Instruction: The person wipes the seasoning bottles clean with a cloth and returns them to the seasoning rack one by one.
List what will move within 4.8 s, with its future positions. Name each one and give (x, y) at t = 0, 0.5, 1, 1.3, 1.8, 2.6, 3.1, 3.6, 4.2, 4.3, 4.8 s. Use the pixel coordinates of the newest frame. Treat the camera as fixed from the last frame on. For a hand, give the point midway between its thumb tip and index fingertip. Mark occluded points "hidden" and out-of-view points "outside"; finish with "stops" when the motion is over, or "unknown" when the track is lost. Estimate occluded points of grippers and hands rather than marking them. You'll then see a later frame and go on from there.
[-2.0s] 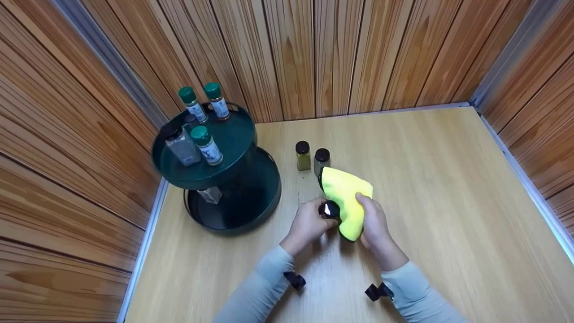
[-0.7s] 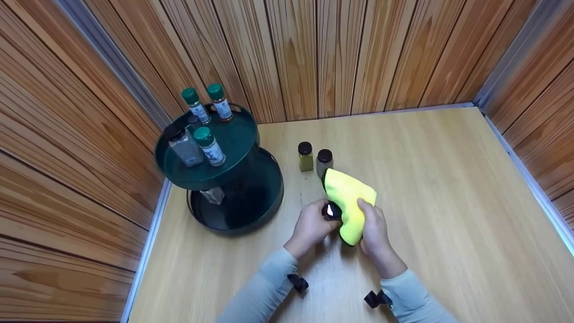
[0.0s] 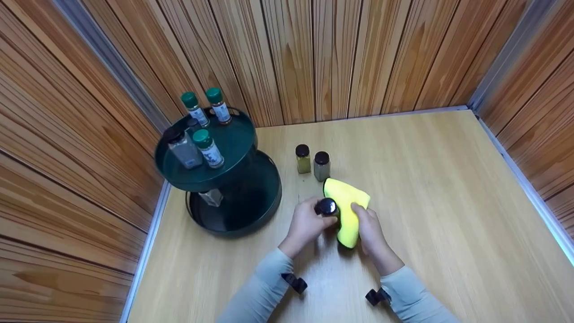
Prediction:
black-capped bottle of orange spice: (328, 209) (328, 204) (325, 201) (323, 199) (327, 199) (326, 200) (320, 196) (309, 199) (283, 195) (279, 195) (252, 195)
left hand: (338, 212) (335, 203) (331, 200) (329, 199) (331, 197) (331, 198) (324, 194) (315, 197) (288, 193) (284, 193) (259, 192)
right hand: (353, 206) (361, 199) (357, 205) (365, 200) (357, 201) (358, 198) (361, 200) (364, 203) stops

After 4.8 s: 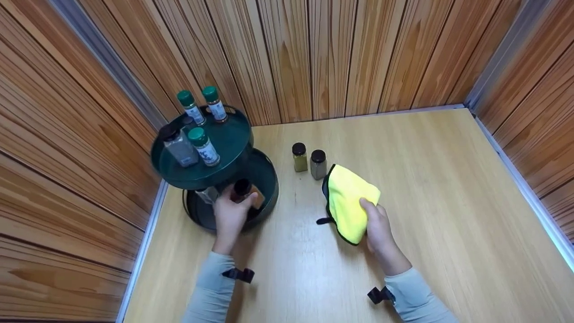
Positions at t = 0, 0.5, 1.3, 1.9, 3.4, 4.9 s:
yellow cloth with black trim: (350, 201) (353, 200) (354, 197) (355, 198) (358, 194) (362, 191)
black-capped bottle of orange spice: (248, 193) (235, 197) (226, 200) stops
left hand: (255, 190) (242, 194) (231, 194) (231, 191) (319, 163) (324, 164)
right hand: (361, 201) (364, 200) (365, 200) (366, 198) (370, 195) (375, 191)

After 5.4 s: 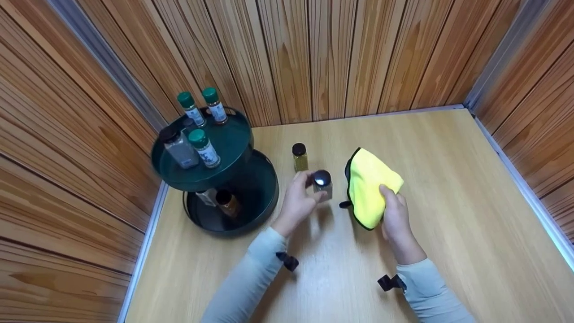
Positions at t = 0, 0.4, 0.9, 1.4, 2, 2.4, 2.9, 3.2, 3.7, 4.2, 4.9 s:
yellow cloth with black trim: (370, 186) (368, 185) (353, 188) (333, 191) (324, 202) (324, 206) (323, 201) (324, 211) (332, 203) (320, 204) (325, 200)
black-capped bottle of gray spice: (323, 184) (331, 206) (330, 214) (330, 214) hidden hidden hidden hidden (326, 218) stops
left hand: (326, 186) (335, 206) (336, 214) (337, 214) (331, 210) (334, 209) (331, 212) (334, 213) (338, 215) (333, 210) (337, 215)
right hand: (381, 187) (377, 185) (360, 192) (339, 200) (330, 214) (338, 217) (329, 210) (335, 223) (342, 208) (330, 217) (335, 206)

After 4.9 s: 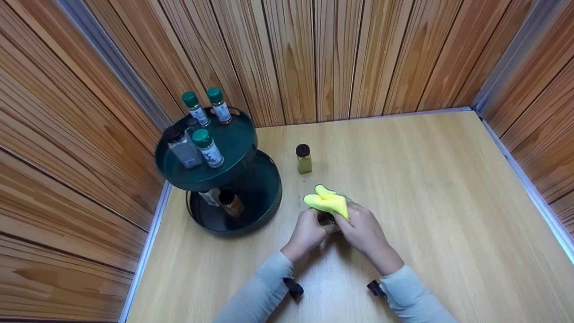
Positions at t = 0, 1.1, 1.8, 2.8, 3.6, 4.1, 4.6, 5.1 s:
yellow cloth with black trim: (328, 202) (344, 205) (350, 198) (350, 206) (351, 208) (352, 209) (352, 204) (353, 202)
right hand: (338, 208) (351, 213) (362, 198) (360, 205) (360, 207) (360, 209) (362, 206) (365, 201)

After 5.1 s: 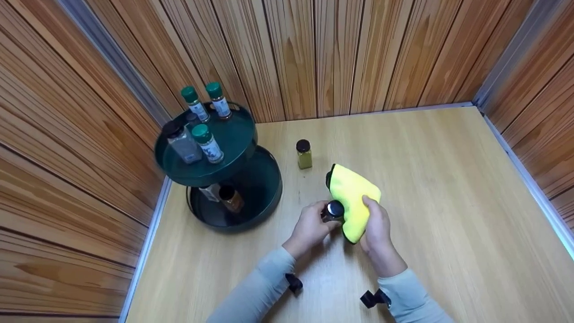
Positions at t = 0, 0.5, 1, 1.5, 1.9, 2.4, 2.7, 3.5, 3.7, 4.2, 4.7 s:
right hand: (365, 197) (375, 194) (375, 191) (362, 200) (360, 196) (356, 202) (358, 199) (357, 207) (359, 203) (358, 206) (367, 196)

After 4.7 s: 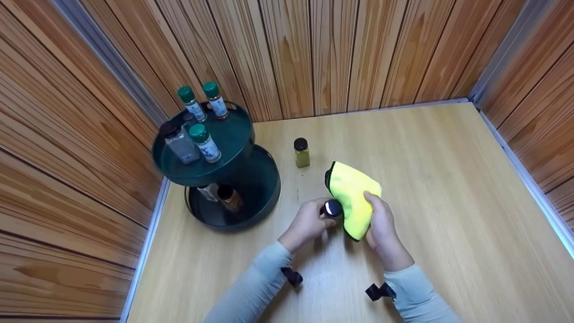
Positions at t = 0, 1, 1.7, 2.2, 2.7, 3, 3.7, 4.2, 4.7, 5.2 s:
right hand: (365, 193) (367, 192) (353, 205) (354, 202) (356, 199) (355, 203) (356, 201) (358, 206) (371, 195) (375, 192)

